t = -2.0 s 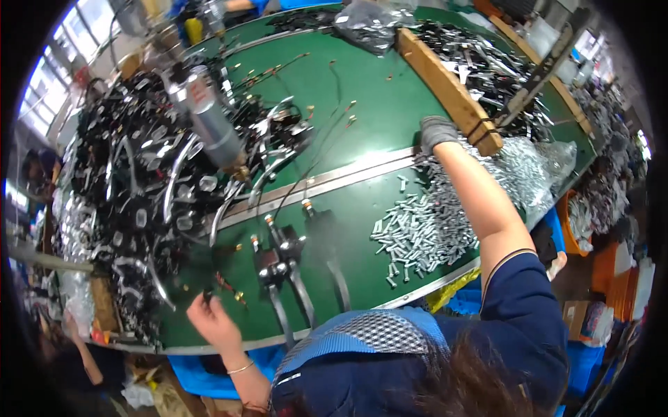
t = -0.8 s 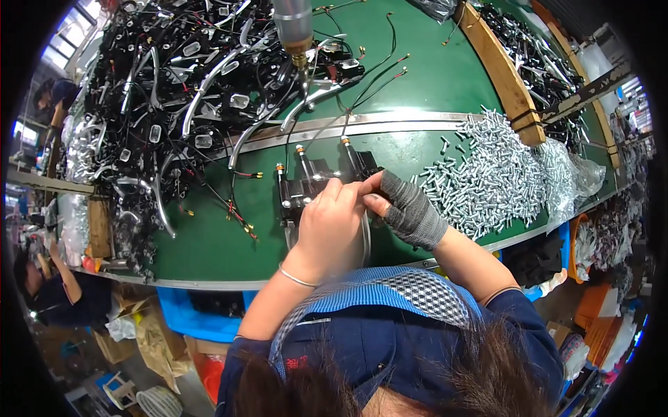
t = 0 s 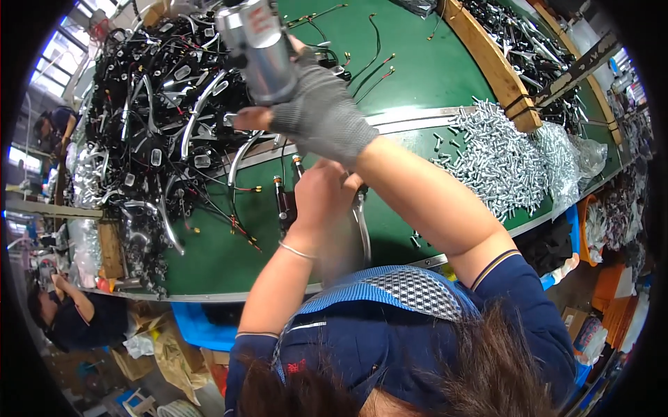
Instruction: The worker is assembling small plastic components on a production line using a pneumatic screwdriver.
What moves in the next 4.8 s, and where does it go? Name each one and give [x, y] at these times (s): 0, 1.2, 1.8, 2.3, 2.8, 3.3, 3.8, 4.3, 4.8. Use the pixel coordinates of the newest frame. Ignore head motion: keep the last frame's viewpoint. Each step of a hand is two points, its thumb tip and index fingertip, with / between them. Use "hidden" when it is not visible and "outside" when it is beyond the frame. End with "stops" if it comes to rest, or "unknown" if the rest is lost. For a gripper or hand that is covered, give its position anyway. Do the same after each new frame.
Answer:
silver pneumatic screwdriver: [261, 57] [418, 84] [393, 77] [374, 76] [250, 83] stops
bunch of three black and silver brake levers: [313, 198] [320, 185] [318, 189] [317, 198] [316, 199] [343, 191] [433, 83] hidden hidden
left hand: [361, 178]/[350, 170] [354, 186]/[344, 177] [357, 184]/[344, 174] [355, 183]/[342, 172] [284, 229]/[268, 211] [321, 222]/[311, 197] [293, 225]/[291, 211] [282, 258]/[272, 239] [281, 263]/[263, 246]
right hand: [250, 120]/[282, 41] [389, 96]/[395, 72] [361, 96]/[369, 70] [352, 105]/[357, 78] [366, 227]/[358, 216] [323, 237]/[315, 238] [433, 139]/[428, 123] [456, 143]/[467, 121] [470, 211]/[487, 197]

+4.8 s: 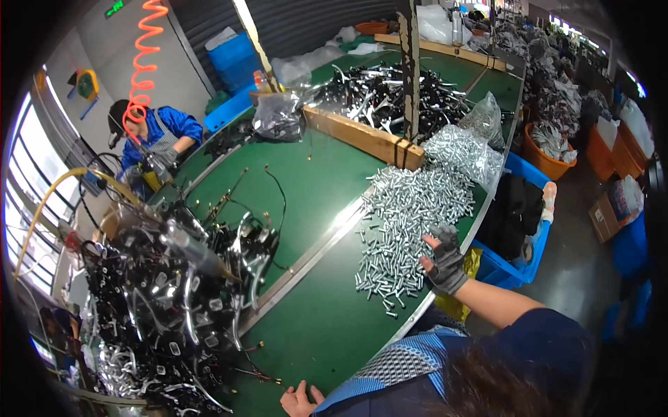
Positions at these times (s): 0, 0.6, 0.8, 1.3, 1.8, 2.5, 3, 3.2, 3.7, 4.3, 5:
left hand: [313, 386]/[293, 382] [286, 396]/[279, 392] [284, 394]/[273, 393] [284, 395]/[273, 394] [363, 337]/[342, 325] [379, 248]/[366, 234] [520, 262]/[520, 257] [546, 280]/[541, 277] [509, 260]/[506, 259] [523, 153]/[518, 150] [481, 128]/[474, 135]
right hand: [422, 259]/[427, 238] [426, 255]/[430, 234] [422, 263]/[423, 241] [367, 300]/[361, 296] [417, 267]/[410, 264] [409, 278]/[402, 274] [546, 361]/[543, 359] [555, 360]/[552, 358] [599, 302]/[597, 301] [603, 210]/[601, 209] [559, 147]/[556, 145]

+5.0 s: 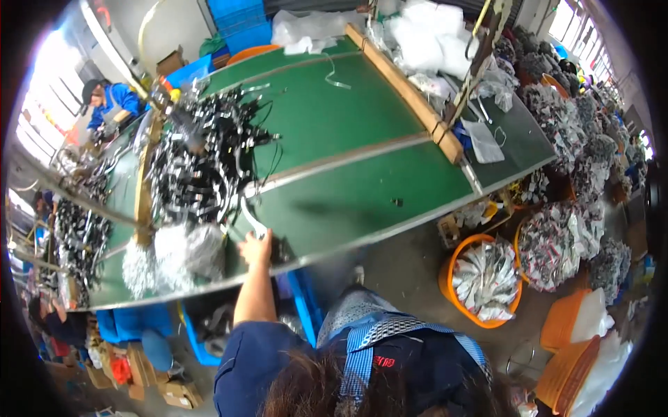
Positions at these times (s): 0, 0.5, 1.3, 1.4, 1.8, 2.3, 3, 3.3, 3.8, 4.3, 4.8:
black and silver brake lever with wire: [263, 235] [270, 156] hidden hidden hidden hidden hidden hidden hidden hidden hidden
left hand: [271, 231]/[253, 233] [269, 170]/[270, 166] [412, 250]/[413, 246] [423, 261]/[424, 258] [431, 275]/[425, 272] [568, 326]/[565, 325] [503, 289]/[498, 286] [552, 239]/[549, 236] [586, 250]/[583, 249] [606, 227]/[604, 225] [615, 216]/[613, 214]
right hand: [470, 306]/[472, 299] [446, 258]/[445, 259] [440, 306]/[441, 306] [442, 329]/[440, 330] [480, 392]/[479, 391] [497, 381]/[494, 383] [575, 307]/[572, 309] [585, 303]/[584, 306] [593, 276]/[591, 278] [600, 259]/[599, 260] [597, 240]/[596, 243]

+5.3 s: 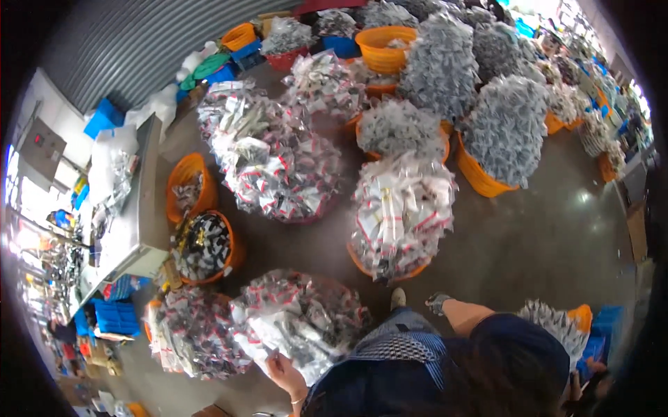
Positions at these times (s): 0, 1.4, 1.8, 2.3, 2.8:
left hand: [278, 359]/[273, 355] [395, 254]/[396, 251] [436, 252]/[436, 248] [378, 237]/[374, 235] [434, 215]/[424, 225]
right hand: [417, 307]/[420, 308] [444, 340]/[443, 340] [525, 316]/[522, 319] [574, 280]/[567, 275] [561, 255]/[554, 247]

